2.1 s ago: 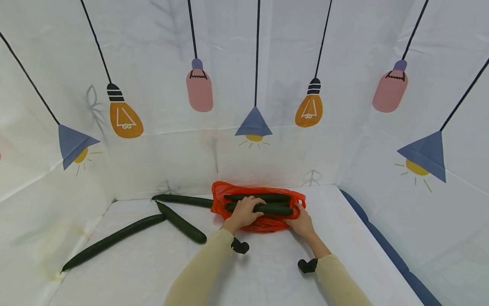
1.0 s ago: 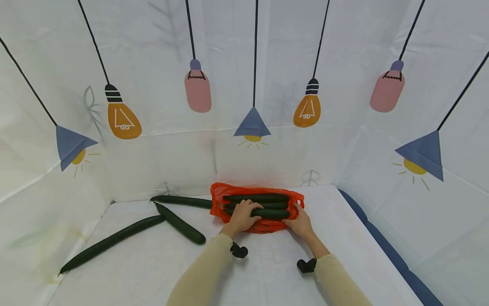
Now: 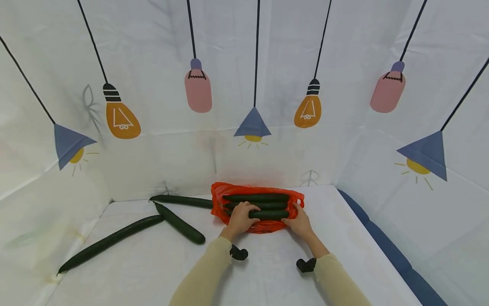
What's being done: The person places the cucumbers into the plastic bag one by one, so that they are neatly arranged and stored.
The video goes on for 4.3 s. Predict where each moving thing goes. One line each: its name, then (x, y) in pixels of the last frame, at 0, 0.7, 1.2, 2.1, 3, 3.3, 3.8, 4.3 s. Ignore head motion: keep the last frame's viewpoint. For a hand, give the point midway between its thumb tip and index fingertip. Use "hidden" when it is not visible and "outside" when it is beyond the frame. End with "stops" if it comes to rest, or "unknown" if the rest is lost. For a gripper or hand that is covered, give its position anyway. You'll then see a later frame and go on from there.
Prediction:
left hand: (261, 218) (261, 218) (261, 218) (261, 218) (262, 216) (260, 214) (246, 213) (227, 219)

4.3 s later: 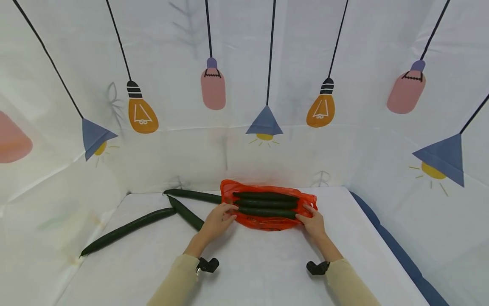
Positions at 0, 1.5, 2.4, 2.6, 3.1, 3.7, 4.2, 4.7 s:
long curved green cucumber: (128, 227) (128, 227) (127, 224) (126, 225) (126, 225) (121, 220) (126, 211) (145, 202)
left hand: (237, 215) (141, 216) (135, 221) (134, 223) (131, 227) (128, 223) (132, 213) (150, 204)

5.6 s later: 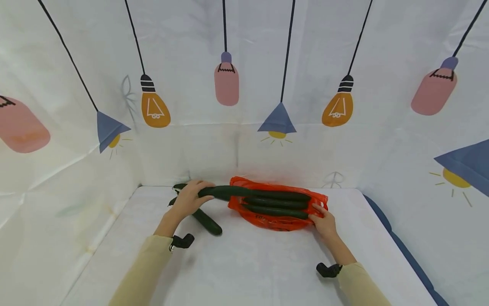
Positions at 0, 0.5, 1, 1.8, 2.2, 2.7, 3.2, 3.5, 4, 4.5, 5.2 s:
long curved green cucumber: (212, 191) (244, 189) (267, 192) (278, 193) (275, 194) stops
left hand: (213, 194) (246, 191) (269, 193) (282, 194) (278, 194) (275, 195) (275, 197) (274, 198) (275, 197) (273, 196) (248, 204)

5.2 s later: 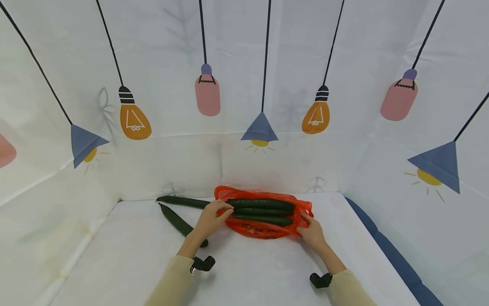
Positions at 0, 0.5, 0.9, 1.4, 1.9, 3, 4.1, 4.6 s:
thick tapered green cucumber: (183, 226) (183, 226) (183, 226) (183, 227) (182, 226) (181, 233) (222, 215) (240, 212)
left hand: (233, 213) (198, 231) (190, 234) (188, 230) (190, 226) (194, 235) (232, 218) (251, 215)

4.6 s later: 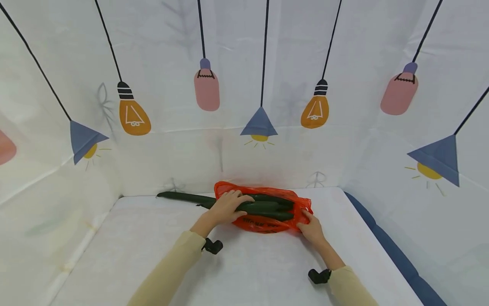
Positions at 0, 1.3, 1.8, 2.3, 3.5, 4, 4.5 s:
thick tapered green cucumber: (240, 207) (260, 203) (258, 205) stops
left hand: (251, 210) (273, 207) (270, 210) (268, 210) (249, 200) (226, 182) (207, 182)

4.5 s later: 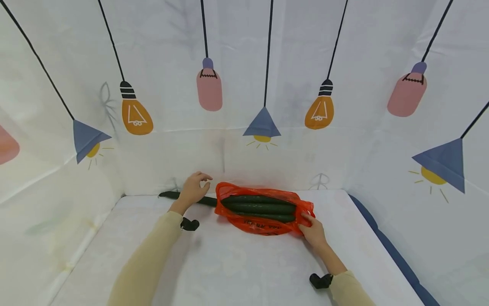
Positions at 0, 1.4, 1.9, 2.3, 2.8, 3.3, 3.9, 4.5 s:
long slender green cucumber: (193, 199) (194, 199) (189, 207) (184, 217) (177, 214) (176, 207) (190, 196) (232, 188)
left hand: (209, 182) (207, 202) (202, 206) (204, 216) (193, 214) (186, 206) (200, 194) (245, 190)
right hand: (302, 222) (303, 223) (303, 223) (303, 222) (303, 221) (301, 218) (299, 204) (294, 212)

